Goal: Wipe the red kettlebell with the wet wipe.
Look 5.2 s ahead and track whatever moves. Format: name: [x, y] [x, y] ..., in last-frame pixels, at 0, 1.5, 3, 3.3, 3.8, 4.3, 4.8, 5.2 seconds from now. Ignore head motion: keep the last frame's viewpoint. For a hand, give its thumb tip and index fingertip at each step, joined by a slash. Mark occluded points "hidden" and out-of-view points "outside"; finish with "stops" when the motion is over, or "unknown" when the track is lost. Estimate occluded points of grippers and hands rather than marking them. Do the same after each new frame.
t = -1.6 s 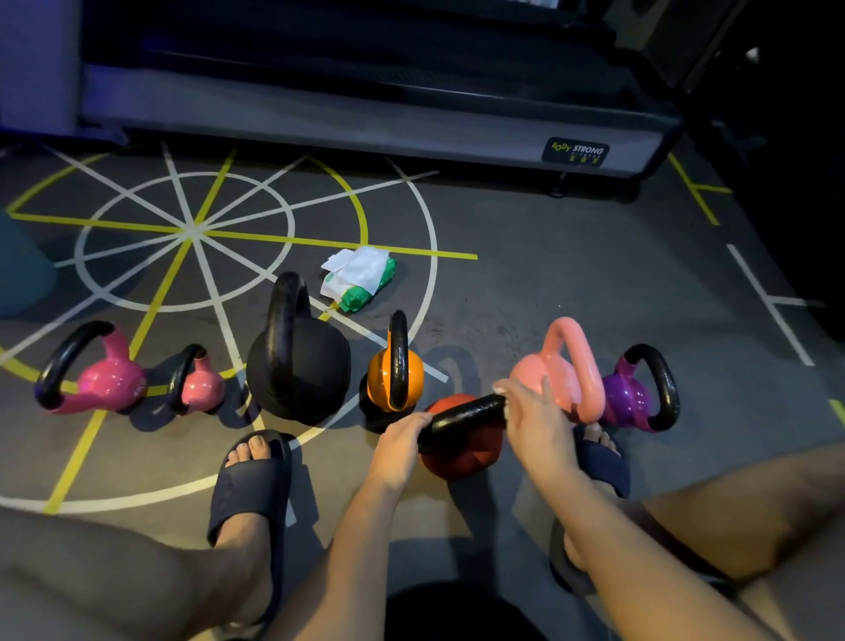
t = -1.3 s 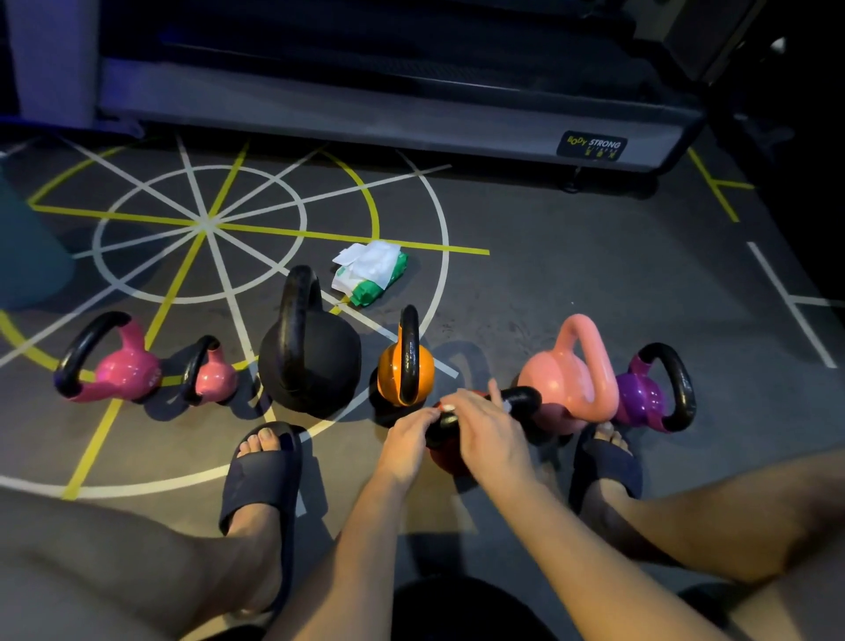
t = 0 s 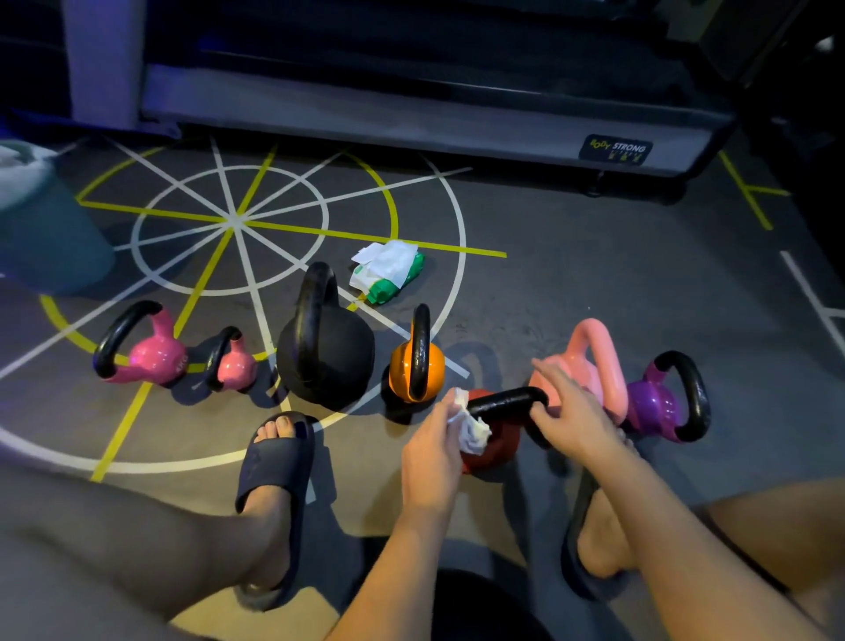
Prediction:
white wet wipe: [469, 426] [431, 421] [432, 408] [458, 408] [471, 397] [523, 423] [457, 408] [465, 435]
left hand: [456, 419]/[458, 404] [433, 438]/[428, 405] [429, 414]/[439, 389] [492, 426]/[500, 396] [453, 416]/[456, 396] [423, 405]/[427, 374] [428, 418]/[450, 406] [438, 417]/[442, 400]
right hand: [536, 408]/[536, 363] [524, 412]/[520, 379] [524, 412]/[521, 379] [524, 413]/[523, 379] [497, 419]/[505, 413] [525, 415]/[529, 425] [458, 443]/[451, 412] [466, 441]/[452, 448]

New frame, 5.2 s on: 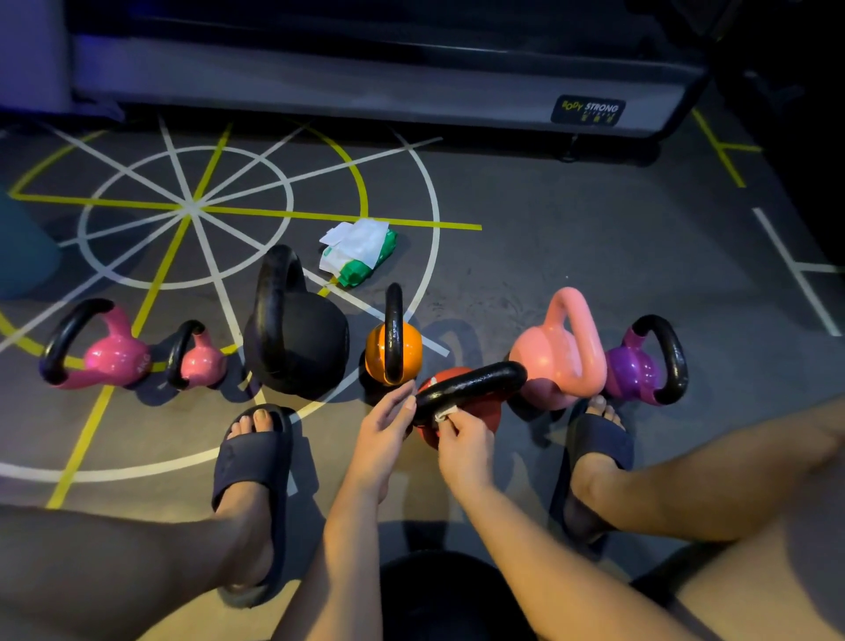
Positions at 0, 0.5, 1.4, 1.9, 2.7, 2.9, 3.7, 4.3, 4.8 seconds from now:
white wet wipe: [445, 415] [440, 415] [437, 407] [437, 408] [480, 386] [498, 382] [510, 382] [529, 373] [500, 395]
left hand: [414, 399]/[419, 381] [417, 398]/[422, 382] [415, 396]/[421, 381] [415, 398]/[419, 380] [416, 396]/[420, 381] [417, 395]/[422, 381] [415, 395]/[420, 382] [457, 415]/[460, 427] [502, 407]/[506, 410]
right hand: [446, 421]/[433, 429] [447, 426]/[431, 419] [436, 411]/[427, 400] [438, 412]/[432, 396] [464, 404]/[464, 389] [483, 394]/[481, 384] [493, 398]/[494, 386] [518, 376]/[524, 373] [541, 415]/[517, 402]

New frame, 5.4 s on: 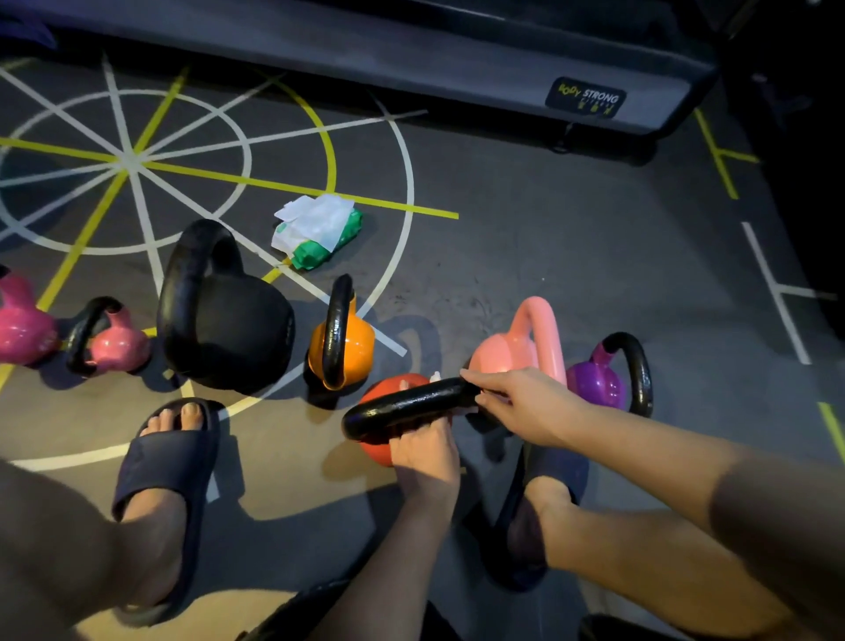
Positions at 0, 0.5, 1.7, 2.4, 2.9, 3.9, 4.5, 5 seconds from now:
white wet wipe: [437, 386] [437, 381] [460, 405] [456, 406] [405, 412] [458, 419] [386, 450] [430, 396]
left hand: [443, 424]/[437, 399] [443, 419]/[436, 382] [471, 417]/[475, 414] [461, 418]/[465, 419] [419, 432]/[405, 409] [448, 421]/[466, 423] [379, 449]/[375, 438] [423, 372]/[447, 385]
right hand: [480, 395]/[459, 367] [483, 384]/[458, 368] [480, 385]/[458, 365] [488, 387]/[459, 371] [488, 386]/[459, 370] [483, 385]/[453, 377] [466, 375]/[462, 388] [430, 385]/[417, 379]

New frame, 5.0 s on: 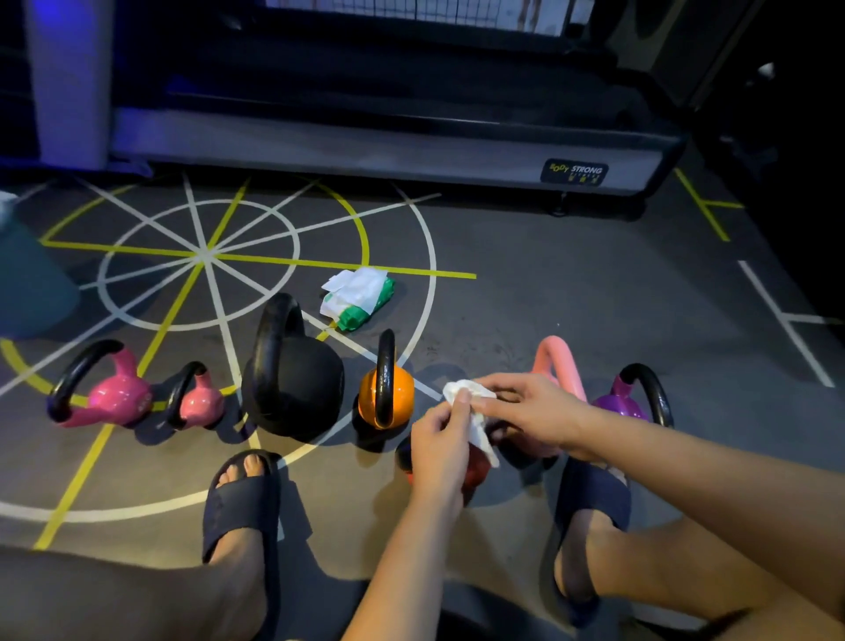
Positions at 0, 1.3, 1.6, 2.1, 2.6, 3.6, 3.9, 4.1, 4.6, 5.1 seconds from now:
white wet wipe: [473, 412] [421, 272] [449, 263] [504, 271] [505, 303] [524, 343] [545, 423] [535, 427] [512, 421] [463, 420]
red kettlebell with black handle: [456, 460] [456, 460] [456, 460] [456, 460] [456, 460] [456, 460] [456, 460] [456, 460] [436, 455] [426, 454]
left hand: [465, 393]/[485, 403] [412, 234]/[408, 241] [442, 212]/[453, 250] [486, 268]/[499, 264] [508, 276]/[504, 287] [507, 314]/[507, 335] [484, 395]/[480, 401] [494, 396]/[479, 401] [435, 395]/[420, 442] [428, 382]/[404, 430]
right hand: [472, 402]/[461, 400] [427, 266]/[430, 281] [455, 256]/[460, 255] [514, 285]/[509, 284] [517, 295]/[510, 302] [543, 358]/[536, 338] [544, 418]/[538, 440] [530, 411]/[527, 437] [518, 418]/[514, 431] [457, 443]/[470, 407]

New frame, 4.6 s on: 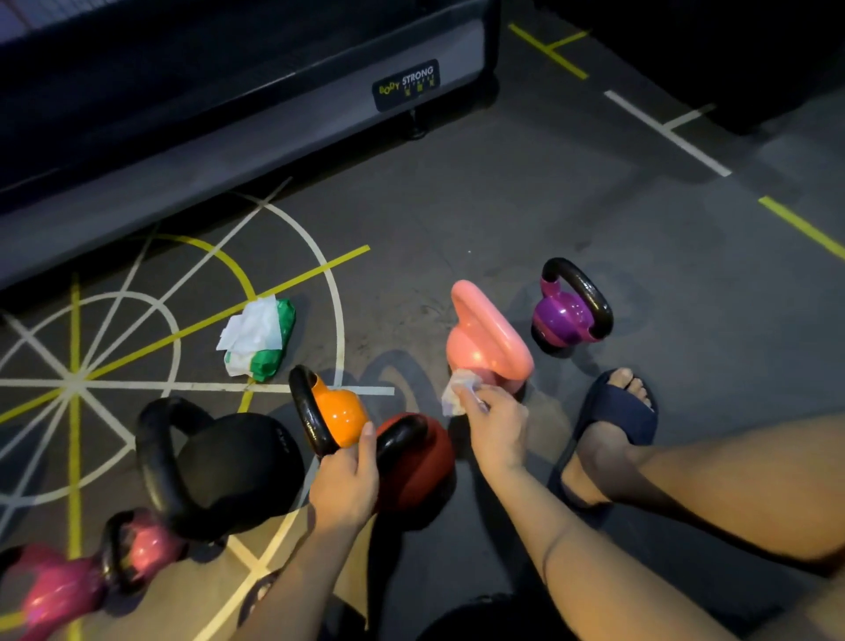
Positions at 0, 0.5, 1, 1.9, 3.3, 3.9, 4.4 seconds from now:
white wet wipe: [458, 393] [410, 422] [395, 430] [414, 411] [452, 408] [441, 427] [424, 439]
red kettlebell with black handle: [411, 459] [400, 465] [390, 462] [401, 456] [423, 448] stops
left hand: [365, 423]/[378, 473] [351, 414]/[355, 473] [357, 411]/[368, 454] [371, 405]/[377, 452] [373, 436]/[392, 449] [373, 435]/[391, 436] [367, 438]/[373, 419]
right hand: [462, 387]/[466, 399] [416, 448]/[411, 406] [390, 434]/[384, 423] [401, 435]/[402, 414] [435, 416]/[446, 418] [424, 443]/[436, 429] [411, 451]/[414, 434]

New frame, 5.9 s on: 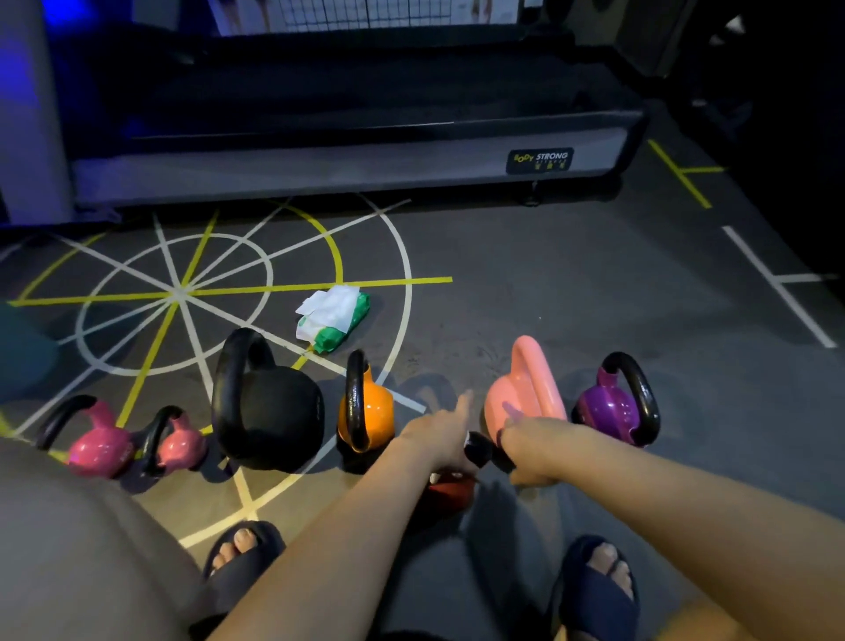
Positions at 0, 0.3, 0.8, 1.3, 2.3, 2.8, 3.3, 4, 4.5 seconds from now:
white wet wipe: hidden [436, 451] hidden hidden [438, 473] [425, 465] [414, 458] [417, 457] hidden
red kettlebell with black handle: [448, 474] [443, 472] [429, 471] stops
left hand: [479, 473]/[468, 400] [440, 459]/[428, 438] [468, 436]/[478, 395] [447, 469]/[438, 425] [471, 501]/[438, 426] [433, 453]/[442, 400] [407, 476]/[412, 437] [412, 475]/[405, 445] [436, 458]/[433, 404]
right hand: [517, 468]/[516, 447] [496, 463]/[497, 419] [512, 460]/[517, 462] [468, 459]/[463, 413] [466, 459]/[466, 441] [472, 454]/[469, 438] [464, 455]/[463, 435] [458, 458]/[460, 435] [469, 452]/[464, 444]

